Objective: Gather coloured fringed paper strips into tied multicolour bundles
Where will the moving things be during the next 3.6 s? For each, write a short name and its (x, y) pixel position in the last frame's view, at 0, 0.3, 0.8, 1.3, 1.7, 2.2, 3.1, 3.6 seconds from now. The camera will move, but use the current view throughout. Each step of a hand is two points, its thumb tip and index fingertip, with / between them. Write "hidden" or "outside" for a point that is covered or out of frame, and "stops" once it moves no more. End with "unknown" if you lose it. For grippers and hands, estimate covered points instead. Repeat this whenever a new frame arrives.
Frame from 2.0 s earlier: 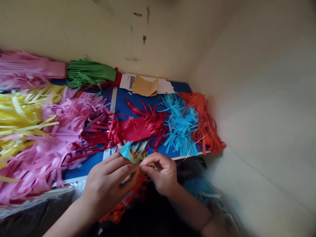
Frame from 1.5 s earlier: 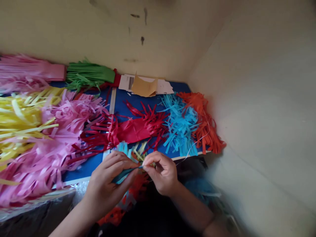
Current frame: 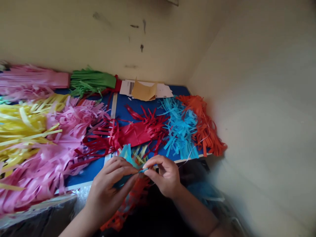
light blue fringed paper tassel: (128, 161) (127, 166) (127, 161) (132, 159) (135, 160) (133, 182) (142, 181) (134, 170)
left hand: (138, 173)/(140, 174) (136, 173)/(143, 167) (133, 175)/(138, 174) (138, 177)/(145, 178) (138, 179)/(145, 182) (145, 183)/(142, 177) (139, 183)/(144, 183) (140, 181)/(145, 184)
right hand: (144, 172)/(144, 169) (141, 174)/(144, 174) (140, 178)/(144, 172) (147, 177)/(145, 177) (147, 180)/(144, 181) (149, 179)/(149, 182) stops

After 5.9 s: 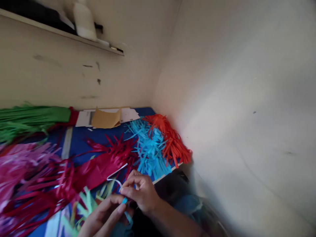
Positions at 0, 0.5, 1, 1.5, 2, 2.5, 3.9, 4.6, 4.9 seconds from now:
light blue fringed paper tassel: (123, 217) (105, 236) outside outside outside hidden outside stops
white string: (116, 176) (127, 191) (101, 212) (101, 213) (150, 177) (157, 216) (134, 228) stops
stack of red fringed paper: (94, 171) (94, 171) (94, 171) (94, 171) (94, 171) (94, 171) (97, 165) (97, 170) (99, 171)
right hand: (119, 192)/(121, 193) (136, 154)/(139, 159) (97, 213)/(97, 219) (103, 217)/(94, 203) (201, 120)/(200, 129) (165, 133)/(165, 133) (113, 166)/(113, 166) (109, 172)/(109, 174) (115, 167)/(113, 167)

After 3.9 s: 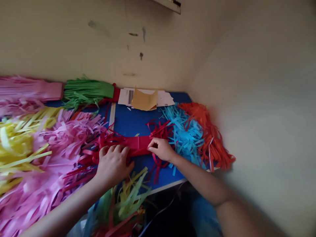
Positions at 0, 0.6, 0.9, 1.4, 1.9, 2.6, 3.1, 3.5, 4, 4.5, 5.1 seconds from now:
stack of red fringed paper: (136, 145) (138, 152) (137, 152) (136, 152) (137, 151) (139, 155) (137, 152) (135, 152) (135, 152) (137, 154) (137, 155)
left hand: (130, 159)/(129, 149) (129, 158)/(128, 152) (130, 154)/(131, 155) (128, 142)/(125, 146) (129, 141)/(125, 143) (131, 150)/(133, 149) (129, 145)/(129, 147) (129, 139)/(123, 145) (127, 141)/(130, 142) (131, 143)/(131, 146) (126, 152)/(128, 152)
right hand: (148, 149)/(148, 149) (145, 154)/(145, 155) (150, 150)/(148, 150) (148, 140)/(150, 142) (149, 140)/(152, 142) (146, 151)/(142, 145) (147, 142)/(145, 142) (145, 137)/(148, 141) (146, 138)/(146, 138) (141, 141)/(142, 141) (149, 146)/(149, 146)

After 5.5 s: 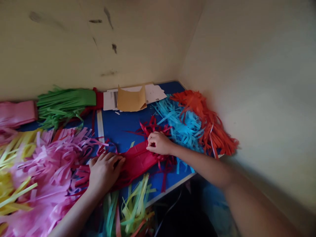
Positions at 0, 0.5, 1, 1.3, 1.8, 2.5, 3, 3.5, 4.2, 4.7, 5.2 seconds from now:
red fringed paper tassel: hidden hidden hidden hidden hidden hidden (127, 162) (114, 180) outside (143, 229) (139, 215)
stack of red fringed paper: (135, 162) (136, 164) (136, 164) (135, 162) (137, 161) (138, 163) (129, 161) (131, 156) stops
left hand: (124, 158)/(122, 160) (126, 160)/(132, 161) (129, 156)/(133, 158) (125, 163)/(130, 161) (129, 157)/(126, 160) (135, 153)/(136, 155) (111, 144)/(116, 145) (72, 216)/(94, 194) outside/(147, 231) unknown
right hand: (147, 148)/(150, 148) (142, 149)/(144, 151) (138, 149)/(141, 151) (146, 149)/(148, 150) (147, 149)/(150, 149) (143, 147)/(147, 149) (141, 162)/(141, 161) (141, 178)/(139, 174) (146, 232)/(146, 210) (146, 155)/(141, 150) (160, 117)/(158, 118)

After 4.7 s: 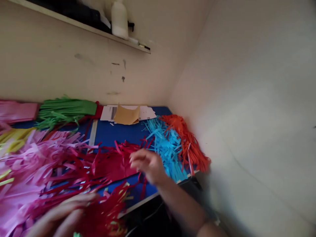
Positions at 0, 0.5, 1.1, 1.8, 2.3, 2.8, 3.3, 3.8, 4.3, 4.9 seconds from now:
red fringed paper tassel: (118, 211) (116, 207) (115, 223) (113, 225) (115, 220) (112, 222) (112, 223) (126, 222) (138, 221) outside
white string: (190, 158) (190, 158) (190, 158) (190, 158) (190, 158) (190, 158) (190, 158) (191, 157) (137, 176) (113, 205)
right hand: (132, 154)/(129, 151) (148, 131)/(147, 132) (122, 202)/(124, 195) (124, 208)/(121, 203) (129, 204)/(128, 207) (131, 206)/(128, 209) (128, 210)/(126, 215) (192, 146)/(190, 148) (145, 189)/(146, 190) (113, 211)/(114, 219)

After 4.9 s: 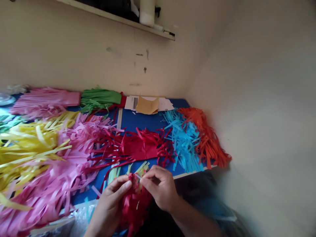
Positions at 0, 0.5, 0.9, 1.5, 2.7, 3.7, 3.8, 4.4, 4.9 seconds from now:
red fringed paper tassel: (134, 201) (133, 210) (138, 207) (135, 204) (139, 204) (121, 217) (119, 219) (116, 208) (116, 208)
white string: (138, 176) (137, 179) (158, 179) (162, 202) (141, 181) (195, 189) hidden hidden hidden
left hand: (133, 184)/(129, 179) (136, 186)/(134, 183) (150, 184)/(145, 181) (142, 181)/(136, 177) (143, 179)/(139, 176) unknown
right hand: (141, 179)/(142, 185) (135, 187)/(136, 180) (164, 163)/(164, 170) (169, 203)/(164, 206) (148, 179)/(146, 186) unknown

